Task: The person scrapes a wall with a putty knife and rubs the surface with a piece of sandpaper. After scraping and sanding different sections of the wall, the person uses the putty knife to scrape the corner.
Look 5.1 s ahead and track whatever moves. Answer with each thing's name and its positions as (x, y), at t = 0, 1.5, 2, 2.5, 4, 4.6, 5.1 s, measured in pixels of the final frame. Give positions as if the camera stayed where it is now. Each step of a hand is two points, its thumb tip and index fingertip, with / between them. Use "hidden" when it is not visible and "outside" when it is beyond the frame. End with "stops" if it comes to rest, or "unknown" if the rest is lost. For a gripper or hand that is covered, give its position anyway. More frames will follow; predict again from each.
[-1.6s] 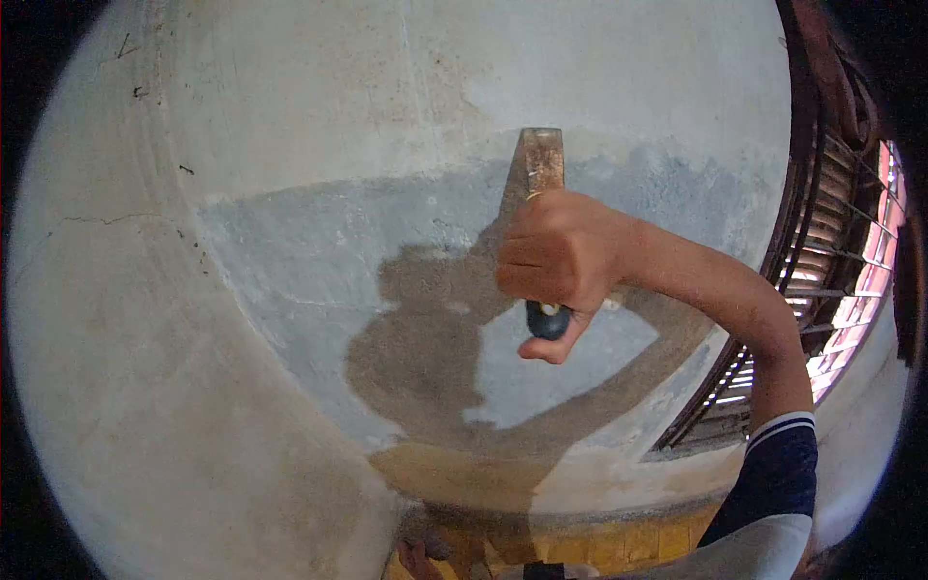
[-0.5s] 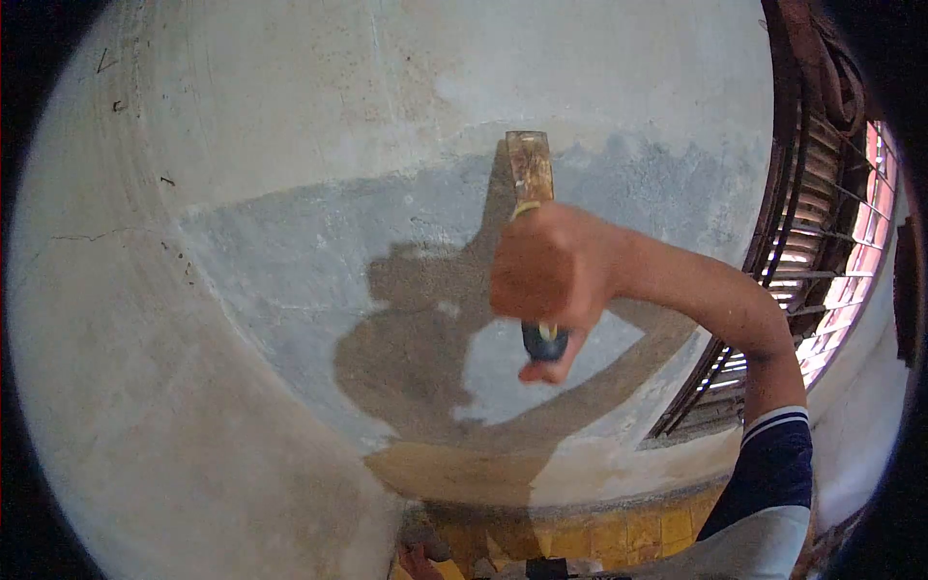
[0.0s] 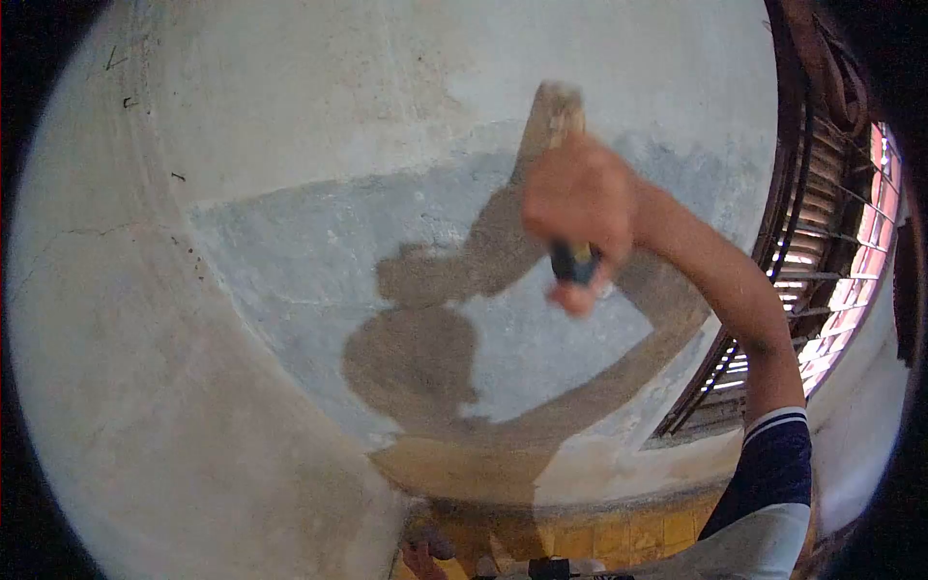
putty knife with black and yellow handle: (568, 167) (645, 440) (649, 523) (658, 519) (487, 251) (468, 261) (471, 247)
piece of sandpaper: (434, 545) (381, 488) (479, 113) (299, 295) (408, 533) (431, 554) (410, 553)
left hand: (413, 538)/(405, 525) (374, 489)/(358, 481) (488, 155)/(485, 120) (307, 299)/(292, 287) (402, 512)/(398, 505) (425, 538)/(417, 531) (408, 539)/(400, 530)
right hand: (542, 315)/(557, 241) (612, 504)/(630, 476) (629, 525)/(641, 529) (638, 532)/(650, 528) (474, 369)/(484, 320) (470, 370)/(478, 317) (468, 355)/(463, 307)

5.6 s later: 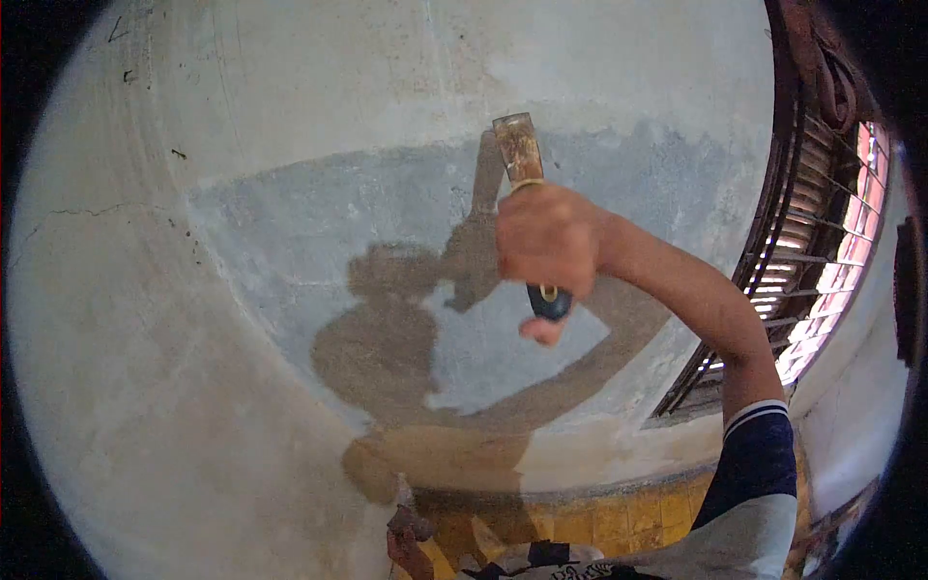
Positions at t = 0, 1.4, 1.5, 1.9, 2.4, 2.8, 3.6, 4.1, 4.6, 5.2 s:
putty knife with black and yellow handle: (531, 200) (530, 184) (522, 226) (512, 186) (559, 456) (627, 484) (609, 238) (586, 158) (585, 168) (576, 328)
piece of sandpaper: (410, 522) (450, 552) (447, 553) (422, 547) (396, 516) (428, 486) (458, 482) (455, 484) (441, 485) (436, 489)
left hand: (418, 521)/(409, 511) (449, 557)/(433, 546) (441, 557)/(426, 547) (411, 546)/(403, 536) (384, 508)/(385, 501) (428, 480)/(424, 472) (446, 479)/(443, 472) (446, 482)/(446, 475) (438, 478)/(441, 471) (449, 482)/(455, 477)
right hand: (522, 310)/(529, 259) (535, 334)/(536, 277) (526, 327)/(527, 273) (504, 311)/(503, 263) (528, 482)/(544, 474) (611, 487)/(626, 479) (590, 371)/(598, 322) (577, 294)/(583, 241) (580, 305)/(585, 249) (548, 441)/(559, 392)

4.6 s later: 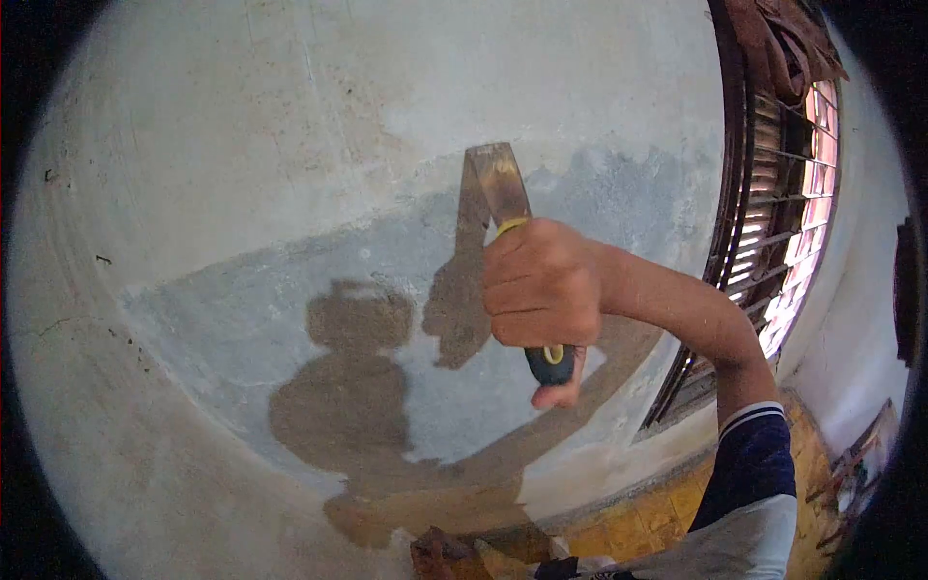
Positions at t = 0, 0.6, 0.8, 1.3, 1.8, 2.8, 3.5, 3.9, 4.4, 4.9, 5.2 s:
putty knife with black and yellow handle: (519, 239) (538, 414) (521, 507) (565, 579) outside (585, 490) (627, 313) (649, 239) (638, 229) (644, 227) (646, 221)
piece of sandpaper: (441, 547) (437, 551) (433, 555) (468, 572) outside (373, 512) (333, 353) (318, 360) stops
left hand: (436, 540)/(437, 533) (449, 542)/(453, 535) (455, 550)/(461, 544) (456, 575)/(464, 571) outside (378, 520)/(371, 507) (342, 362)/(329, 351) (332, 365)/(326, 353) (355, 342)/(349, 340) (352, 347)/(345, 342) (347, 354)/(340, 347)
right hand: (536, 416)/(533, 341) (530, 534)/(532, 482) (504, 549)/(502, 538) outside/(562, 575) outside (593, 517)/(613, 512) (671, 326)/(665, 323) (716, 401)/(686, 305) (720, 361)/(683, 306) (728, 357)/(690, 308) (728, 351)/(690, 293)

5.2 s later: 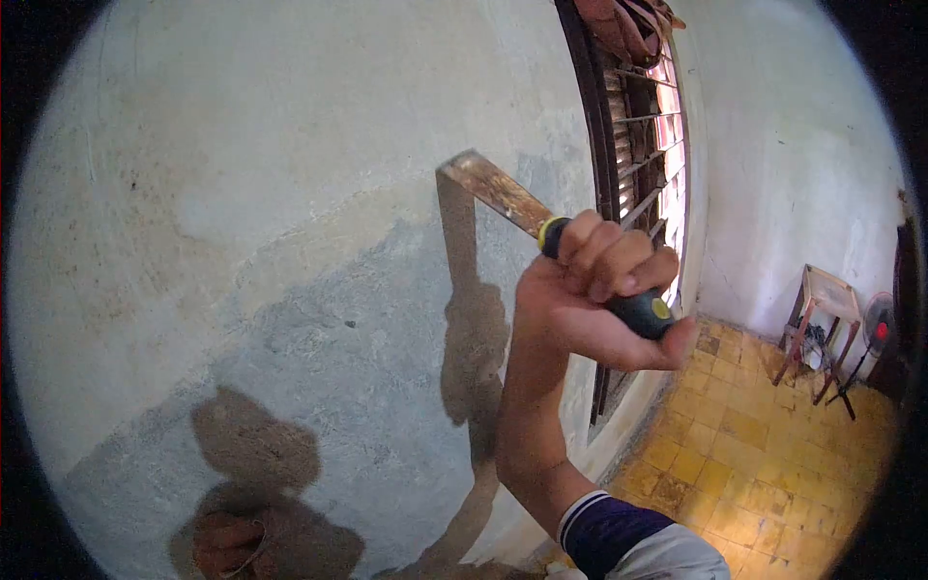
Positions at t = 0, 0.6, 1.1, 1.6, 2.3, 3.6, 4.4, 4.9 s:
putty knife with black and yellow handle: (558, 238) (614, 262) (607, 261) (550, 220) (561, 548) (598, 271) (589, 216) (558, 217)
piece of sandpaper: (244, 544) (245, 545) (242, 544) (247, 538) outside outside outside outside
left hand: (262, 522)/(250, 514) (254, 531)/(240, 519) (248, 537)/(230, 521) (262, 545)/(243, 534) outside outside outside outside
right hand: (712, 339)/(650, 301) (716, 356)/(661, 310) (737, 372)/(680, 322) (656, 287)/(612, 264) (579, 563)/(566, 560) (604, 316)/(597, 271) (608, 242)/(593, 211) (578, 257)/(562, 218)

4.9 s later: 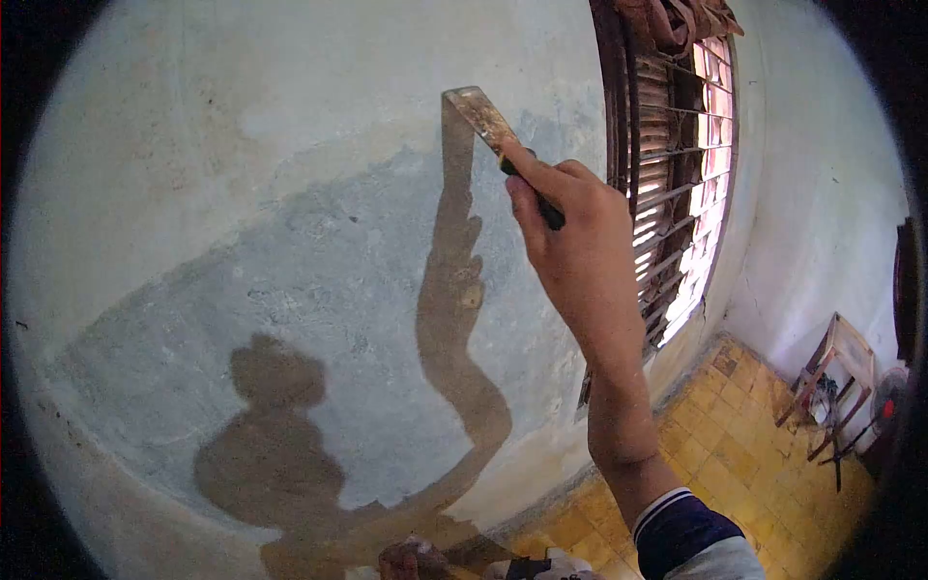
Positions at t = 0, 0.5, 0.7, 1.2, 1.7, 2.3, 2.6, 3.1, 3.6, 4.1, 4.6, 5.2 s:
putty knife with black and yellow handle: (512, 158) (518, 203) (494, 172) (514, 201) (499, 180) (512, 172) (542, 182) (549, 161) (547, 510) (594, 542) (640, 547) (615, 378)
piece of sandpaper: (415, 555) (398, 562) (405, 563) (400, 565) (412, 561) (425, 557) (445, 554) (476, 558) outside outside outside (535, 579)
left hand: (408, 552)/(405, 545) (396, 564)/(393, 556) stops
right hand: (524, 192)/(517, 160) (524, 221)/(514, 178) (512, 206)/(504, 167) (513, 220)/(512, 179) (509, 213)/(510, 175) (530, 199)/(532, 156) (557, 203)/(552, 168) (562, 192)/(553, 147) (560, 518)/(551, 503) (605, 549)/(598, 551) (649, 555)/(648, 548) (639, 390)/(631, 378)

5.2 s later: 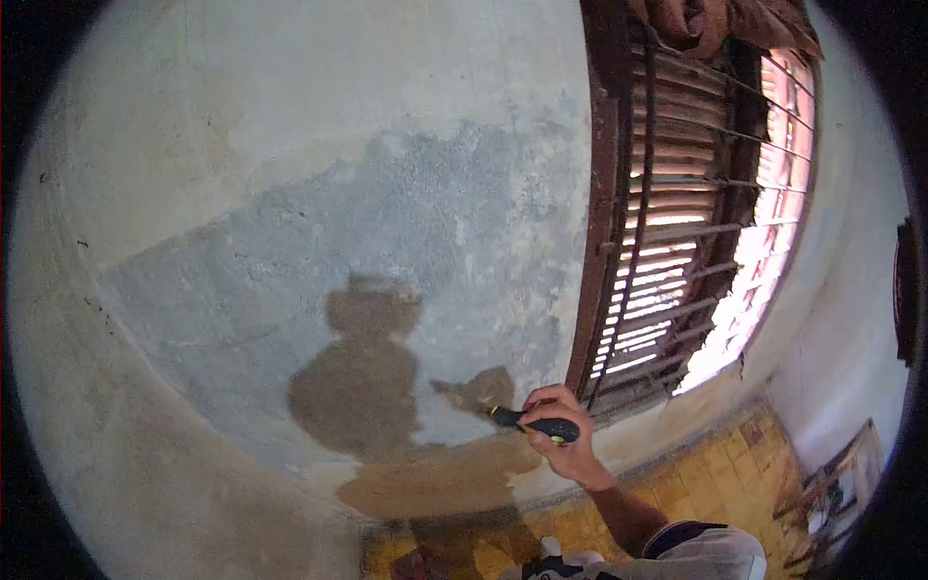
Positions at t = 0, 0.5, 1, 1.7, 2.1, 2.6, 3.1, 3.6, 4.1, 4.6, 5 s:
putty knife with black and yellow handle: (506, 416) (552, 244) (463, 225) (459, 228) (439, 194) (397, 215) (354, 244) (344, 217) (350, 232) (318, 254) (294, 241)
piece of sandpaper: (416, 564) (454, 548) (441, 553) (458, 551) (446, 556) (408, 576) outside (392, 578) (417, 572) (415, 578) outside
left hand: (415, 537)/(417, 530) (430, 529)/(430, 522) (418, 531)/(418, 524) (426, 531)/(425, 525) (409, 542)/(410, 536) (381, 544)/(384, 538) (369, 549)/(372, 543) (369, 555)/(374, 550) (377, 550)/(380, 545) (366, 556)/(369, 551) (357, 562)/(362, 558)
right hand: (524, 439)/(527, 424) (557, 395)/(555, 321) (472, 363)/(473, 303) (476, 369)/(469, 307) (440, 351)/(441, 283) (405, 351)/(400, 294) (367, 352)/(356, 291) (358, 346)/(351, 286) (375, 361)/(352, 301) (339, 372)/(319, 315) (311, 354)/(298, 298)

